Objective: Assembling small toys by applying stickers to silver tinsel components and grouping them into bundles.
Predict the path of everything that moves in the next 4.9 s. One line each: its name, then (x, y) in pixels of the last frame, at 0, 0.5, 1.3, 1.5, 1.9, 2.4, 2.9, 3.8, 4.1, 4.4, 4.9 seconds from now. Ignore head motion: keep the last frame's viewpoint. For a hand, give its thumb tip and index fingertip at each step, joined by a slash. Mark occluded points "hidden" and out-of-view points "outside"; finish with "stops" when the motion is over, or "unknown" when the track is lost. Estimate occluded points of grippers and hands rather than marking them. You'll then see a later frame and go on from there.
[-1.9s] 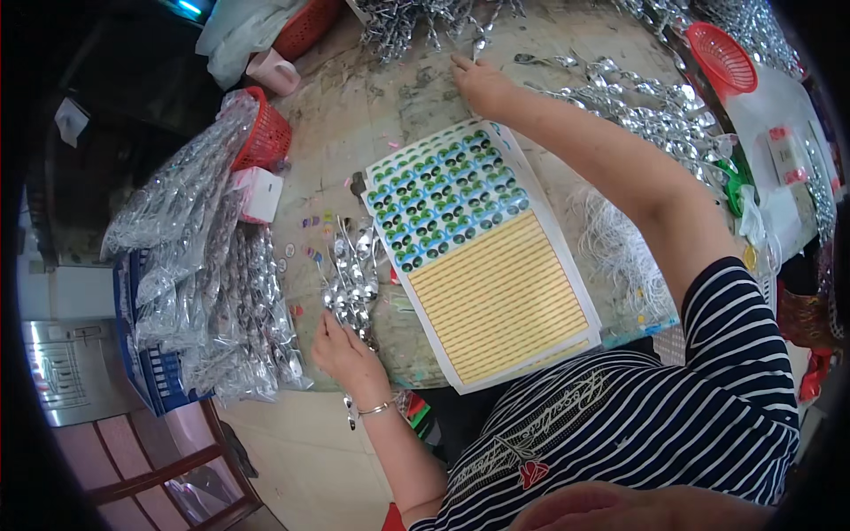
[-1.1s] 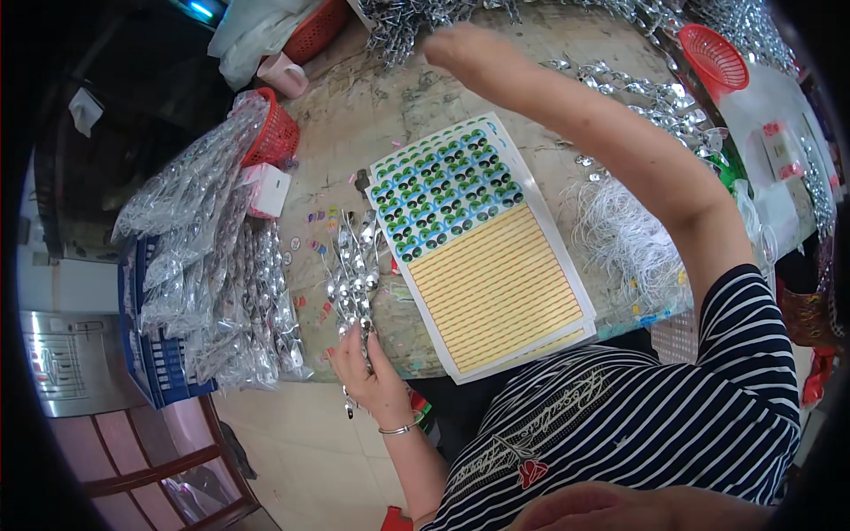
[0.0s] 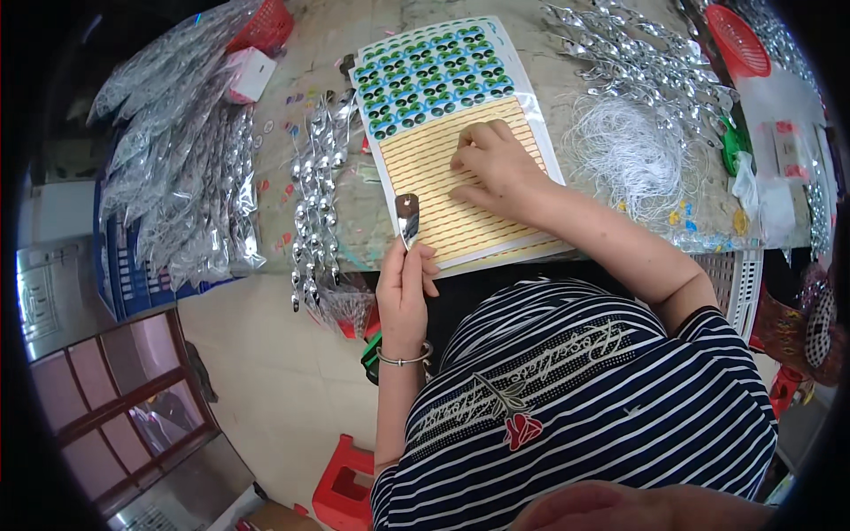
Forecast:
silver twisted spiral strip: (408, 222) (401, 232) (407, 240) (437, 229) (441, 246) (452, 272) (442, 292) (447, 246) (455, 227) (463, 206) (473, 199)
thin white string: hidden hidden hidden (467, 208) (495, 265) (506, 303) (500, 285) (488, 250) (504, 224) (498, 195) (501, 190)
left hand: (413, 253)/(424, 240) (417, 248)/(423, 227) (434, 255)/(435, 249) (458, 249)/(457, 241) (468, 273)/(465, 252) (483, 297)/(476, 267) (474, 317)/(476, 304) (443, 279)/(458, 245) (452, 259)/(461, 228) (462, 236)/(467, 209) (473, 232)/(469, 197)
right hand: (462, 184)/(457, 167) (466, 192)/(471, 195) (503, 200)/(500, 185) (491, 231)/(477, 198) (509, 262)/(504, 260) (525, 292)/(512, 291) (523, 304)/(516, 298) (503, 255)/(503, 251) (519, 234)/(522, 232) (515, 202)/(519, 200) (519, 202)/(527, 197)

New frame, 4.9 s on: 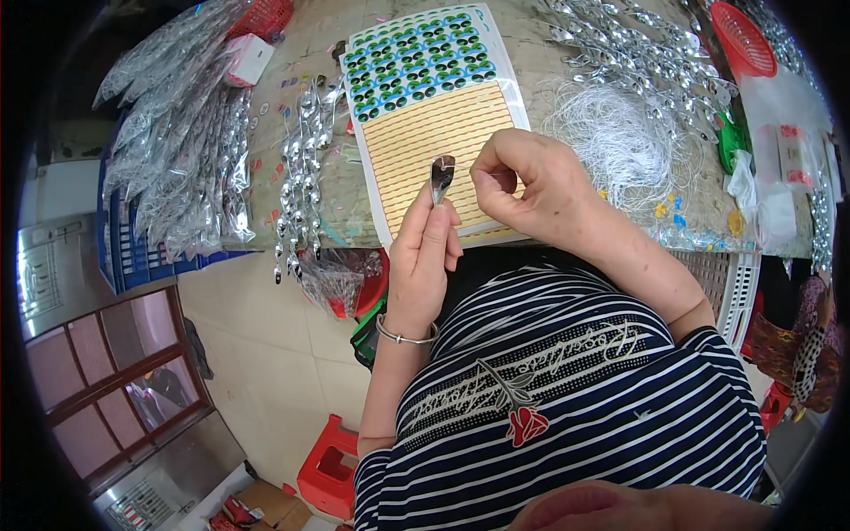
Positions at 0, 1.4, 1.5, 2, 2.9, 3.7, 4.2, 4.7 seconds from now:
silver twisted spiral strip: (441, 179) (459, 198) (464, 214) (453, 219) (434, 226) hidden hidden hidden
thin white string: (465, 170) (459, 187) (462, 196) (455, 205) (449, 187) (479, 169) (478, 182) (454, 196)
left hand: (438, 210)/(440, 177) (455, 237)/(457, 196) (458, 241)/(462, 204) (445, 220)/(452, 214) (434, 198)/(445, 189) (443, 213)/(454, 210) (456, 219)/(467, 214) (455, 210)/(465, 201)
right hand: (483, 182)/(491, 177) (464, 189)/(464, 182) (463, 192)/(462, 189) (462, 202)/(460, 198) (468, 179)/(464, 176) (498, 148)/(496, 143) (507, 113)/(489, 126) (467, 196)/(461, 188)

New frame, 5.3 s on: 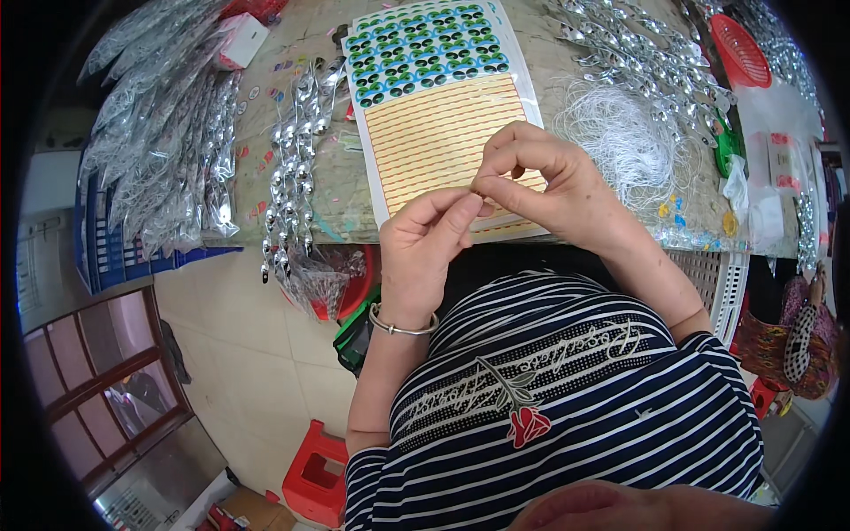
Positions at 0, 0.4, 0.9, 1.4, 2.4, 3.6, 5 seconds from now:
thin white string: (475, 194) (479, 187) (473, 192) (476, 192) (475, 191) (476, 201) (461, 215)
left hand: (469, 201)/(476, 193) (458, 200)/(464, 197) (456, 201)/(464, 198) (456, 200)/(467, 198) (460, 212)/(465, 202) (462, 226)/(467, 218) (450, 214)/(455, 207)
right hand: (488, 192)/(484, 186) (504, 165)/(489, 171) (495, 182)/(480, 179) (493, 186)/(487, 185) (495, 179)/(492, 176) (487, 169)/(476, 179) (473, 229)/(466, 218)

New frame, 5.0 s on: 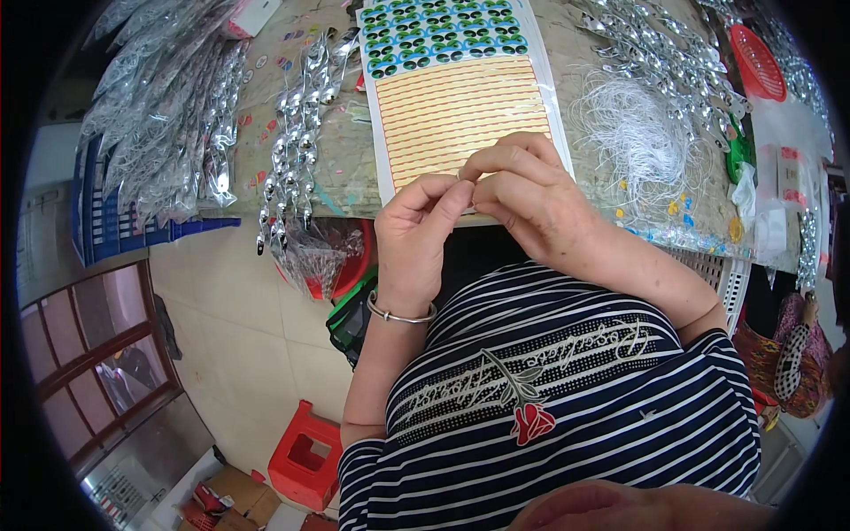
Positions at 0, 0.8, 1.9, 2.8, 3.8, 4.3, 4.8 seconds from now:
silver twisted spiral strip: hidden hidden hidden hidden (459, 242) (278, 109) (280, 74)
thin white string: (471, 192) (469, 188) (475, 188) (482, 180) (530, 174) (440, 122) (345, 82)
left hand: (460, 191)/(466, 184) (470, 195)/(474, 198) (475, 194)/(472, 187) (469, 201)/(472, 191) (452, 280)/(449, 262) (273, 184)/(266, 166) (263, 153)/(256, 121)
right hand: (484, 208)/(478, 195) (482, 175)/(475, 177) (497, 188)/(495, 178) (497, 158)/(492, 166) (603, 83)/(592, 85) (578, 88)/(564, 91) (591, 28)/(590, 21)

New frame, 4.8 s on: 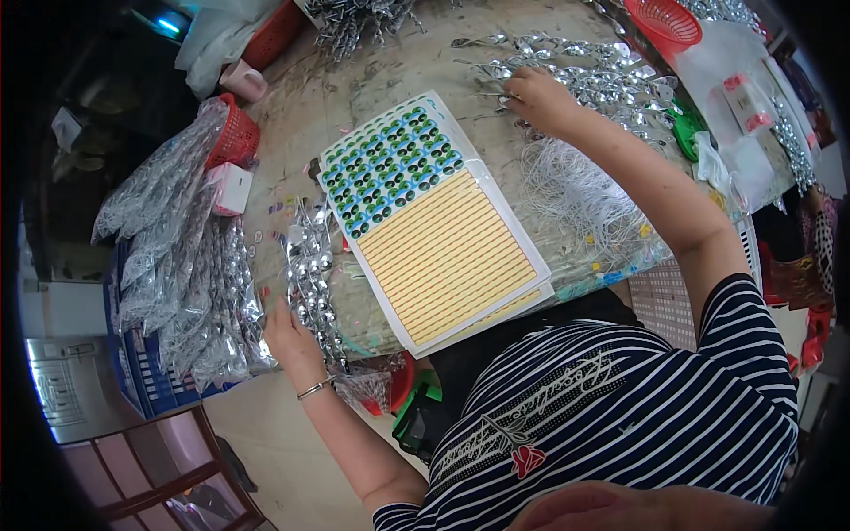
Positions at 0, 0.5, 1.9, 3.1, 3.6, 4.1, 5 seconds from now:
silver twisted spiral strip: (283, 272) (278, 315) stops
silver twisted spiral strip: (510, 86) (545, 32) (427, 283) (431, 288) (425, 291) (427, 282) (438, 286)
thin white string: (333, 246) (262, 240) stops
thin white string: hidden hidden (520, 136) (464, 291) (459, 303) (467, 295) (459, 285)
left hand: (291, 316)/(276, 292) (297, 310)/(271, 293) (436, 309)/(439, 296) (448, 313)/(440, 291) (448, 307)/(451, 297) (429, 309)/(439, 291) (453, 316)/(433, 286)
right hand: (510, 101)/(507, 93) outside (510, 120)/(514, 124) (464, 291)/(468, 292) (465, 308)/(469, 307) (476, 296)/(476, 294) unknown

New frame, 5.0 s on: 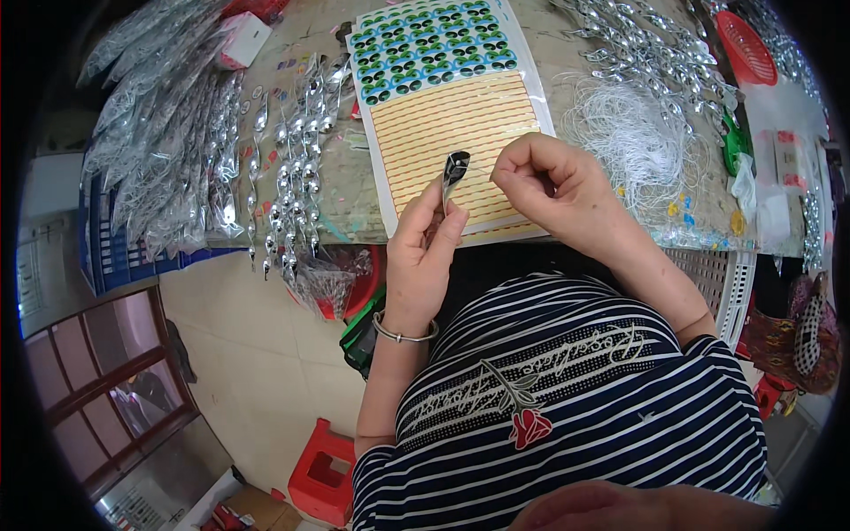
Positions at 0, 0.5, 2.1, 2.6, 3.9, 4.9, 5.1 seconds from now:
silver twisted spiral strip: (453, 178) (466, 184) (508, 216) hidden hidden hidden hidden
thin white string: (484, 180) (480, 172) (492, 200) (481, 210) (477, 181) (471, 189) (472, 187)
left hand: (461, 216)/(447, 176) (469, 225)/(457, 183) (494, 228)/(500, 196) (430, 230)/(439, 224) (464, 214)/(471, 206) (468, 214)/(476, 206) (469, 216)/(477, 208)

